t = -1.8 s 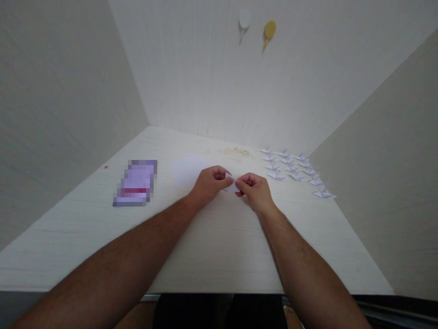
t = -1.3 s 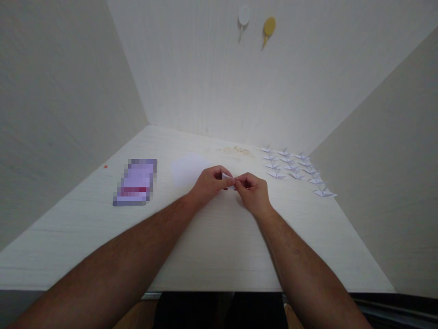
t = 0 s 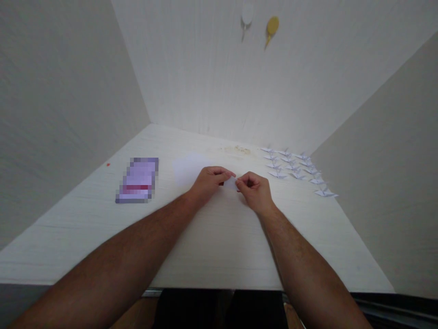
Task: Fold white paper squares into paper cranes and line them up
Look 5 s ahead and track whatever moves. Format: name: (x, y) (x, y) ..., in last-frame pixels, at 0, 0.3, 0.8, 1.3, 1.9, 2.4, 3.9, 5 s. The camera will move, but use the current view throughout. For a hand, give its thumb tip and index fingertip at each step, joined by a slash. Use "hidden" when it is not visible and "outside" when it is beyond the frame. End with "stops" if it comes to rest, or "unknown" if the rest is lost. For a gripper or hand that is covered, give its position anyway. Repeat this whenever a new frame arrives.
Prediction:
left hand: (234, 174)/(234, 176) (236, 176)/(233, 178) (237, 179)/(232, 179) (234, 178)/(231, 180) (233, 177)/(230, 179) (234, 176)/(229, 177) (235, 182)/(230, 182) (232, 186)/(234, 177)
right hand: (236, 181)/(239, 187) (237, 181)/(240, 186) (236, 182)/(239, 185) (236, 182)/(241, 186) (238, 178)/(240, 182) (237, 179)/(239, 183) (239, 180)/(240, 172) (241, 179)/(243, 180)

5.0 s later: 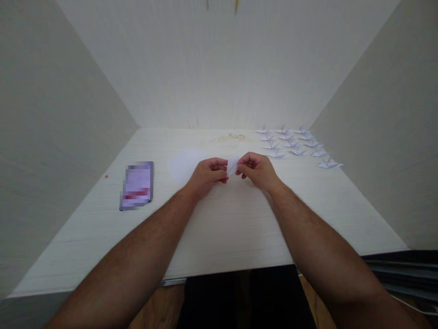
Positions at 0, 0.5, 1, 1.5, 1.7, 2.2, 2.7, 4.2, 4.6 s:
left hand: (229, 175)/(230, 165) (230, 175)/(231, 166) (230, 177)/(232, 168) (231, 178)/(230, 169) (232, 177)/(231, 168) (233, 177)/(231, 169) (232, 178)/(230, 172) (234, 170)/(231, 174) (234, 172)/(230, 177)

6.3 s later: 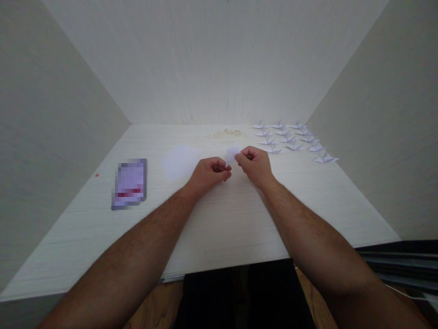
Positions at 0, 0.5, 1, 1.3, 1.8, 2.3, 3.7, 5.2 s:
small folded white paper: (232, 156) (229, 163) (226, 163) (228, 165) (228, 164) (228, 165) (229, 162) (226, 167)
left hand: (233, 173)/(228, 171) (224, 160)/(220, 162) (226, 161)/(222, 163) (228, 164)/(221, 164) (226, 163)/(220, 165) (226, 164)/(221, 165) (228, 168)/(226, 160) (224, 167)/(220, 163)
right hand: (235, 154)/(240, 160) (227, 170)/(231, 172) (227, 164)/(231, 169) (228, 165)/(232, 170) (228, 165)/(231, 171) (228, 166)/(231, 172) (230, 165)/(235, 167) (228, 166)/(228, 164)

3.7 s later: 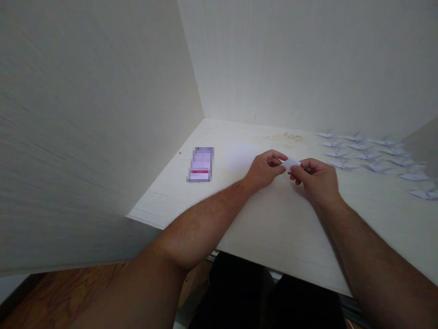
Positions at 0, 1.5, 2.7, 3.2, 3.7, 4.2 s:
right hand: (292, 168)/(296, 172) (290, 169)/(289, 167) (292, 165)/(292, 162) (290, 165)/(290, 167) (289, 166)/(290, 169) (289, 169)/(292, 174)

